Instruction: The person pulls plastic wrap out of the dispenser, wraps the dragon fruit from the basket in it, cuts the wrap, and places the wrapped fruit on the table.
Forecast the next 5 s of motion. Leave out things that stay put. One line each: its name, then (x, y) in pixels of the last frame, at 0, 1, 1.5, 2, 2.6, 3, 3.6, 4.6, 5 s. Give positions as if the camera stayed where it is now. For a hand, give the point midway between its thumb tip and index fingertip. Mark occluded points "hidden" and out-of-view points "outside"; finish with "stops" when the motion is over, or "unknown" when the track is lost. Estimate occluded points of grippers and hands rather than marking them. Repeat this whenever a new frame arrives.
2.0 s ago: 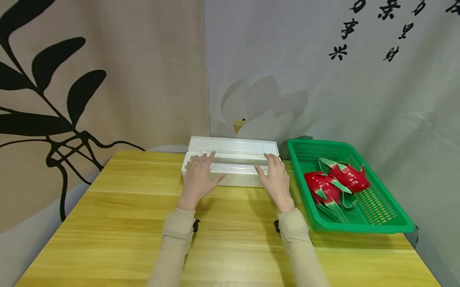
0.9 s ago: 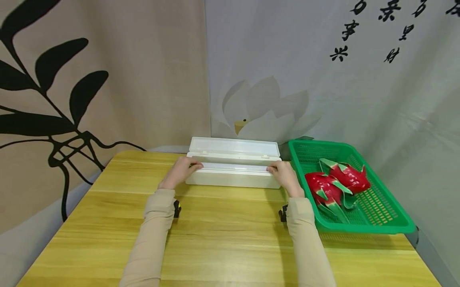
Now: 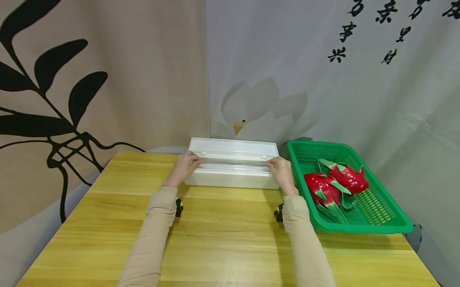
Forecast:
clear plastic wrap sheet: (234, 164) (234, 160) (235, 158) (236, 156) (236, 153) (237, 151) (238, 147) (238, 141) (238, 138)
left hand: (199, 162) (198, 150) (197, 144) (197, 140) (197, 135) (197, 131) (197, 123) (195, 109) (194, 103)
right hand: (261, 164) (264, 152) (266, 147) (268, 144) (271, 141) (273, 138) (277, 132) (282, 118) (284, 112)

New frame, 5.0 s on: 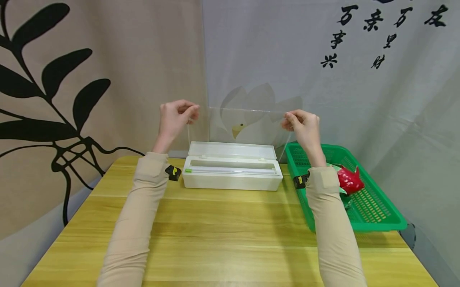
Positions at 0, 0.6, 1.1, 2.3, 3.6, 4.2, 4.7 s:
clear plastic wrap sheet: (236, 140) (238, 136) (238, 132) (238, 126) (239, 130) (240, 140) (239, 155)
left hand: (194, 106) (195, 99) (194, 93) (190, 81) (185, 91) (182, 113) (178, 141)
right hand: (280, 115) (283, 108) (285, 103) (291, 89) (301, 103) (309, 123) (312, 150)

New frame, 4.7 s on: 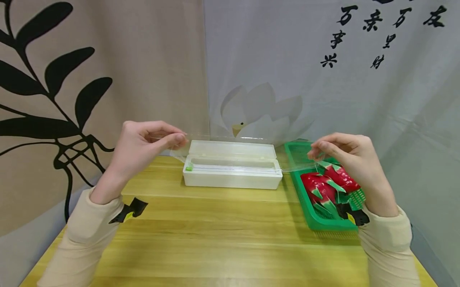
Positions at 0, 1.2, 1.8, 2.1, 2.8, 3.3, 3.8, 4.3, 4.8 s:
clear plastic wrap sheet: (239, 152) (238, 193) (236, 205) (235, 212) (235, 222) (234, 227) (234, 228) stops
left hand: (179, 138) (175, 220) (175, 245) (177, 256) (181, 275) (182, 283) (183, 285) (185, 282) (190, 282)
right hand: (311, 148) (309, 217) (300, 241) (293, 251) (284, 268) (281, 278) (281, 283) stops

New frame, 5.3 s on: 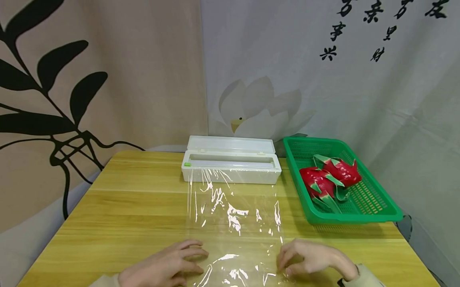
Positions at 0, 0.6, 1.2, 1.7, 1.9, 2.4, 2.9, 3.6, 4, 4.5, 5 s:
red dragon fruit: (318, 185) (318, 185) (318, 185) (317, 184) (317, 184) (317, 184) (317, 184) (317, 182) (315, 176) (315, 168) (315, 157)
left hand: (193, 276) (199, 277) (199, 281) (199, 281) (199, 280) (198, 274) (194, 267) stops
right hand: (277, 271) (282, 207) (306, 163) (307, 177) (307, 177) (307, 178) (305, 178) (306, 175) (308, 169) (309, 162) (311, 152)

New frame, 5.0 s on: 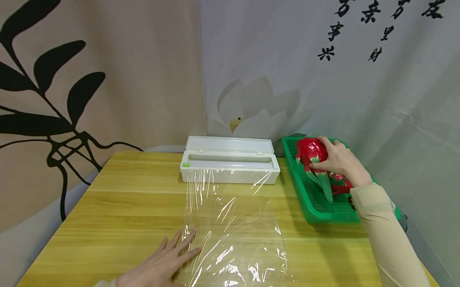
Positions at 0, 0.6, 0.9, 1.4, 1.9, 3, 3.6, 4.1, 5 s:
red dragon fruit: (313, 157) (303, 151) (287, 155) (257, 180) (231, 211) (226, 228) stops
left hand: (194, 268) (194, 268) (194, 268) (194, 268) (194, 268) (195, 268) (194, 269) (192, 280) outside
right hand: (309, 151) (298, 148) (283, 154) (251, 180) (225, 212) (217, 232) (230, 231) (259, 234) (278, 283)

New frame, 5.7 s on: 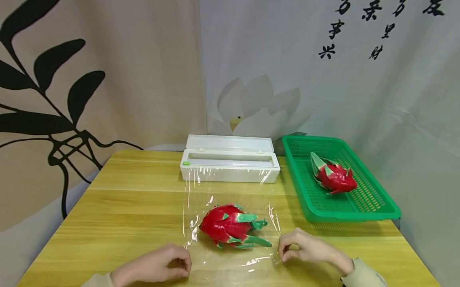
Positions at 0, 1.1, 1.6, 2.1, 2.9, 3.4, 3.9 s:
clear plastic wrap sheet: (232, 225) (232, 209) (233, 207) (232, 207) (232, 207) (232, 205) (231, 202)
red dragon fruit: (229, 226) (229, 226) (229, 226) (229, 226) (230, 221) (231, 217) (231, 213)
left hand: (185, 274) (193, 225) (201, 213) (204, 210) (214, 219) (218, 216) (220, 217)
right hand: (277, 260) (265, 209) (260, 208) (257, 209) (239, 231) (238, 225) (244, 217)

